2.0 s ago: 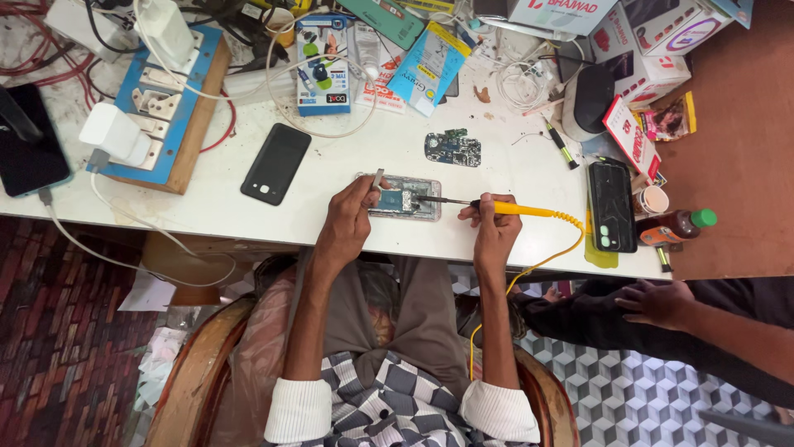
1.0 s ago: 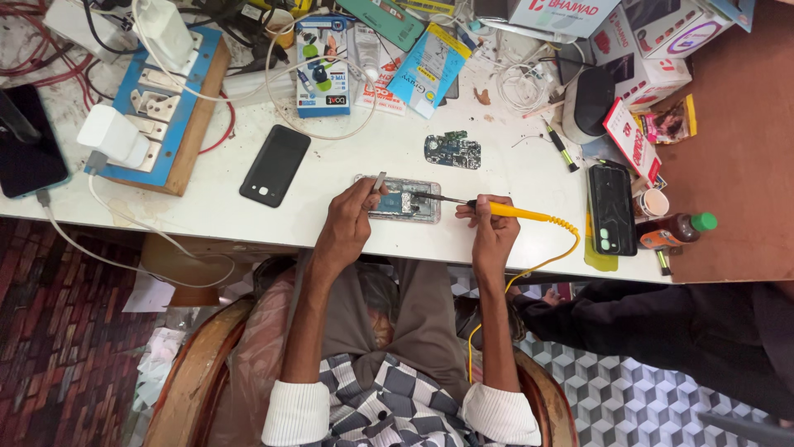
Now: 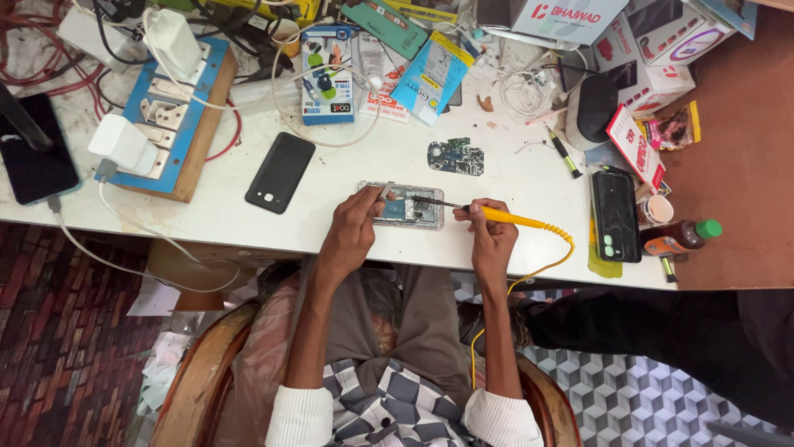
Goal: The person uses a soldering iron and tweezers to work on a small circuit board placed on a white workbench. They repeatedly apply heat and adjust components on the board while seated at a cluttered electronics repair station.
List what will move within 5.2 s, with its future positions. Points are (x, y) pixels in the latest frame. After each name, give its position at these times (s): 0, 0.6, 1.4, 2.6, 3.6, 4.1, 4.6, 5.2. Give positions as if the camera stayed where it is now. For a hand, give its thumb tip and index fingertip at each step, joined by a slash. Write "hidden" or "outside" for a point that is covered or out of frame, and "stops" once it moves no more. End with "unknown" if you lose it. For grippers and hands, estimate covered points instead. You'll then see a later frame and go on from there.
yellow soldering iron: (494, 215) (511, 205) (495, 198) (493, 202) (505, 211) stops
right hand: (474, 205)/(473, 203) (500, 192)/(492, 201) (480, 187)/(475, 196) (476, 191)/(473, 198) (494, 198)/(491, 203) stops

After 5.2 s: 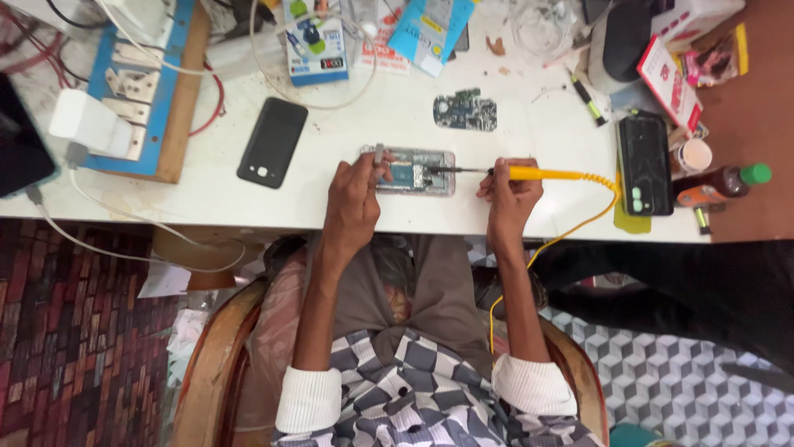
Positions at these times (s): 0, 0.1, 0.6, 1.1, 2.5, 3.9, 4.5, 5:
metal tweezers: (378, 156) (381, 159) (382, 162) (387, 163) (372, 152) (418, 140) (402, 136) (406, 135)
left hand: (380, 167)/(386, 146) (376, 172)/(390, 162) (374, 175)/(390, 163) (380, 176)/(391, 160) (373, 162)/(385, 158) (420, 149)/(428, 142) (402, 156)/(418, 135) (411, 146)/(417, 141)

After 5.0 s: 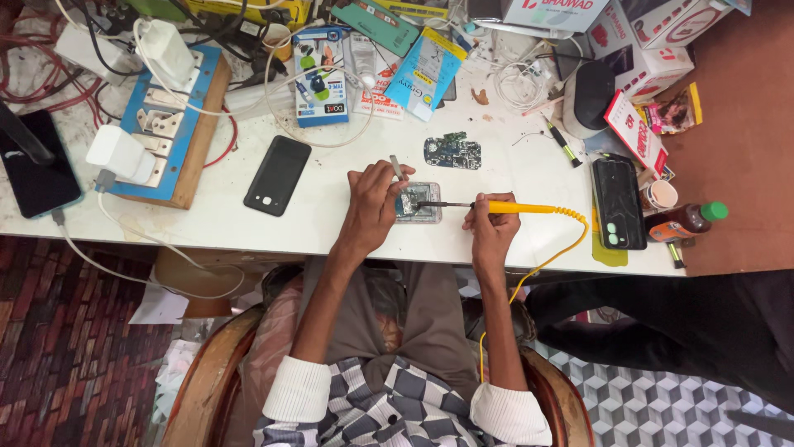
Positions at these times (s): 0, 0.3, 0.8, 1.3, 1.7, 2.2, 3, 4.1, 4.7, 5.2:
metal tweezers: (397, 171) (380, 169) (381, 169) (392, 169) (392, 166) (393, 164) (403, 165) (411, 169) (410, 182) (410, 182)
left hand: (402, 181)/(407, 177) (392, 178)/(398, 177) (385, 179)/(396, 173) (385, 181)/(407, 164) (396, 171)/(409, 166) (395, 169)/(410, 166) (402, 175)/(420, 170) (409, 179)/(418, 185) (407, 187)/(417, 190) (404, 189)/(415, 190)

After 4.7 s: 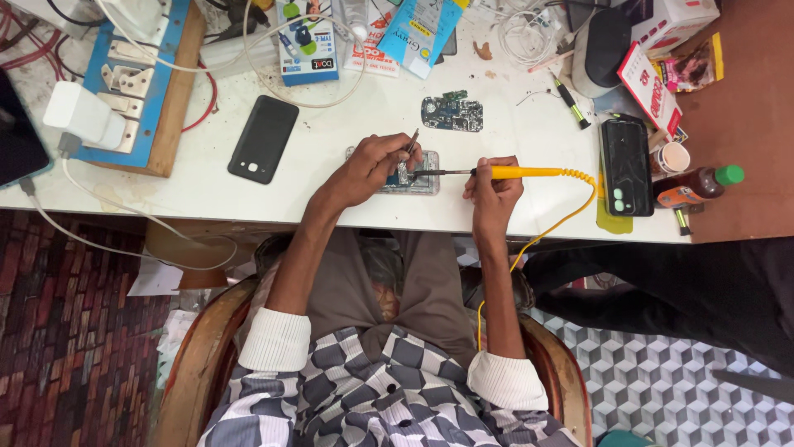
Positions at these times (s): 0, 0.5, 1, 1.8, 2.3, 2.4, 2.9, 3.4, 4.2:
left hand: (405, 153)/(416, 157) (403, 155)/(415, 157) (388, 164)/(412, 160) (399, 169)/(417, 167) (403, 157)/(415, 163) (403, 160)/(414, 165) (398, 160)/(410, 157) (399, 156)/(410, 155) (398, 152)/(408, 152)

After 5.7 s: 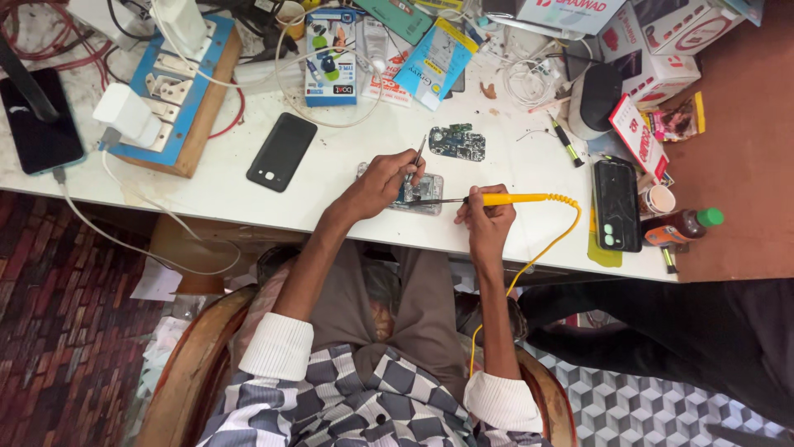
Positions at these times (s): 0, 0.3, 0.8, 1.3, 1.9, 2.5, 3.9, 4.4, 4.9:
yellow soldering iron: (490, 199) (488, 199) (507, 200) (528, 206) (525, 207) (522, 208) (521, 208) stops
metal tweezers: (418, 155) (418, 155) (418, 157) (424, 171) (404, 165) (406, 197) (414, 220) (372, 179) (403, 186)
blue phone circuit board: (404, 192) (404, 192) (404, 192) (414, 189) (399, 189) (406, 195) (405, 196) (399, 195) (399, 208)
left hand: (412, 168)/(414, 175) (412, 167)/(415, 174) (408, 168)/(416, 171) (409, 179)/(424, 174) (402, 190)/(387, 175) (399, 210)/(400, 193) (384, 206)/(407, 206) (364, 187)/(366, 173) (395, 198)/(404, 175)
right hand: (474, 188)/(476, 194) (470, 188)/(472, 194) (494, 189)/(494, 189) (528, 194)/(518, 197) (528, 195)/(516, 197) (524, 194)/(511, 192) (521, 196)/(509, 194) stops

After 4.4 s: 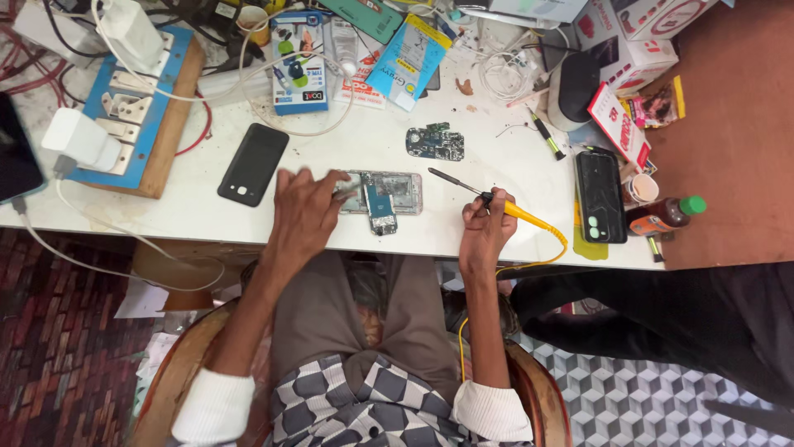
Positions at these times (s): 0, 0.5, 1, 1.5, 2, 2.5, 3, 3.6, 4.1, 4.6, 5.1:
metal tweezers: (350, 189) (383, 194) (352, 183) (340, 193) (345, 175) (382, 155) (376, 141) (341, 161) (370, 158) (327, 139) (313, 149)
blue phone circuit board: (378, 204) (379, 217) (380, 205) (377, 210) (360, 199) (363, 195) (379, 186) (377, 188) (382, 194) (367, 188) (367, 188)
left hand: (342, 197)/(344, 183) (375, 206)/(383, 182) (380, 199)/(349, 223) (390, 222)/(362, 232) (377, 206)/(351, 206) (368, 193)/(364, 170) (384, 145)/(369, 148) (363, 178)/(376, 179) (381, 172)/(390, 168) (337, 145)/(347, 136) (325, 153)/(343, 155)

